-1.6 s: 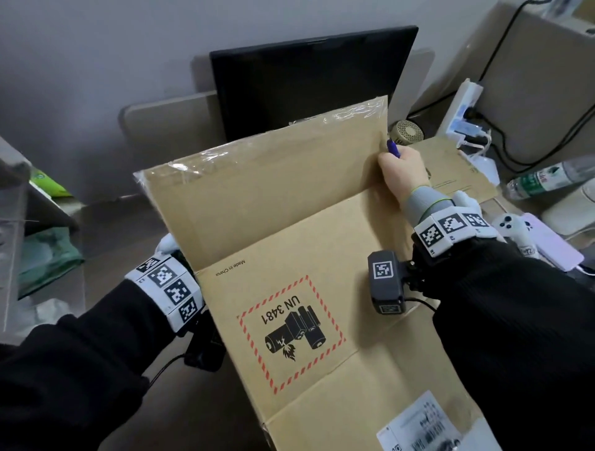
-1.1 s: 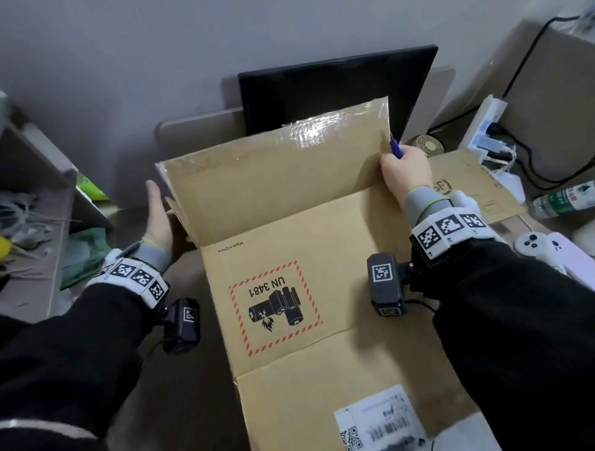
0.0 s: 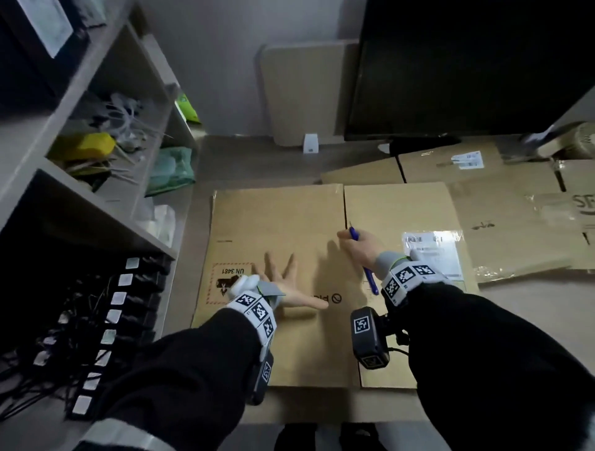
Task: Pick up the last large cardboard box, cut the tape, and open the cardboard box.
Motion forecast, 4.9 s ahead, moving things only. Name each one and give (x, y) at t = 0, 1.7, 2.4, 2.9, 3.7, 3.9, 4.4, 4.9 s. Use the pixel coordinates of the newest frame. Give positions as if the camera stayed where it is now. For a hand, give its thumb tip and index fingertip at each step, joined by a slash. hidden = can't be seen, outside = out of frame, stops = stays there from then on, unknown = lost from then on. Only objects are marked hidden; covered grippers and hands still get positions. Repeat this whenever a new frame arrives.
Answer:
large cardboard box with UN 3481 label: (330, 279) (275, 263) (313, 322) stops
blue utility knife: (363, 260) (520, 267) outside outside (455, 281) (448, 281) (453, 300) (454, 314)
flattened Logi cardboard box: (483, 209) (494, 208) outside (533, 184) (308, 236) (312, 231) (297, 228) (297, 228)
left hand: (330, 303)/(293, 256) (397, 303)/(354, 248) (362, 267)/(324, 231) (436, 149)/(436, 176) (221, 266)/(194, 240) (275, 248)/(237, 221) (340, 268)/(310, 229) (418, 206)/(398, 192)
right hand: (346, 238)/(340, 234) (482, 259)/(493, 267) outside outside (443, 285)/(442, 284) (435, 284)/(435, 283) (453, 280)/(453, 283) (540, 243)/(531, 244)

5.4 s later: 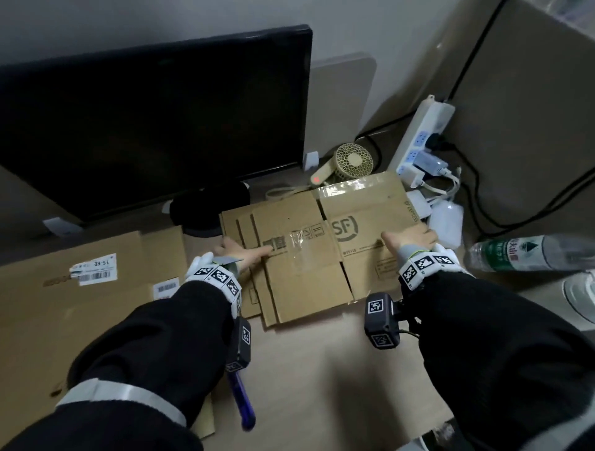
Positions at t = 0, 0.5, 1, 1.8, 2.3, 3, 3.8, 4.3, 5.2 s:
blue utility knife: (240, 395) (240, 395) (240, 395) hidden hidden hidden hidden hidden (240, 377)
flattened Logi cardboard box: (65, 325) (65, 325) (65, 325) (65, 325) (65, 325) (11, 254) (129, 251) stops
stack of flattened SF cardboard boxes: (325, 244) (313, 250) (280, 220) (80, 344) (99, 354) (92, 315) (69, 319) (71, 308) (2, 328)
left hand: (270, 248)/(222, 240) (270, 243)/(236, 252) (203, 207)/(190, 198) outside outside outside outside outside (83, 319)/(84, 302)
right hand: (384, 239)/(423, 233) (381, 238)/(397, 242) (336, 230)/(370, 232) (94, 367)/(153, 338) (87, 363)/(158, 321) (92, 310)/(152, 280) (110, 336)/(171, 313) (100, 308)/(173, 279) (218, 387)/(239, 383)

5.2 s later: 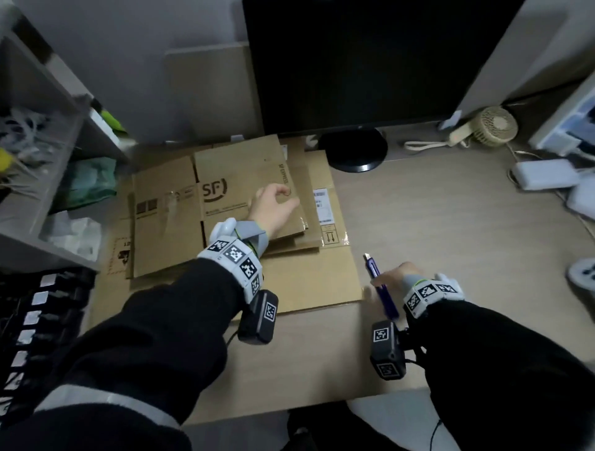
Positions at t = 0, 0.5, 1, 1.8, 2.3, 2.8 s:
blue utility knife: (380, 286) (389, 261) (376, 221) (449, 159) (373, 153) (359, 153)
left hand: (297, 198)/(291, 189) (370, 247)/(363, 258) (374, 206)/(371, 220) (440, 151)/(444, 157) (365, 148)/(372, 155) (354, 155)/(362, 163)
right hand: (371, 285)/(386, 287) (383, 264)/(392, 264) (379, 233)/(372, 237) (465, 169)/(467, 169) (393, 158)/(387, 153) (376, 151)/(371, 150)

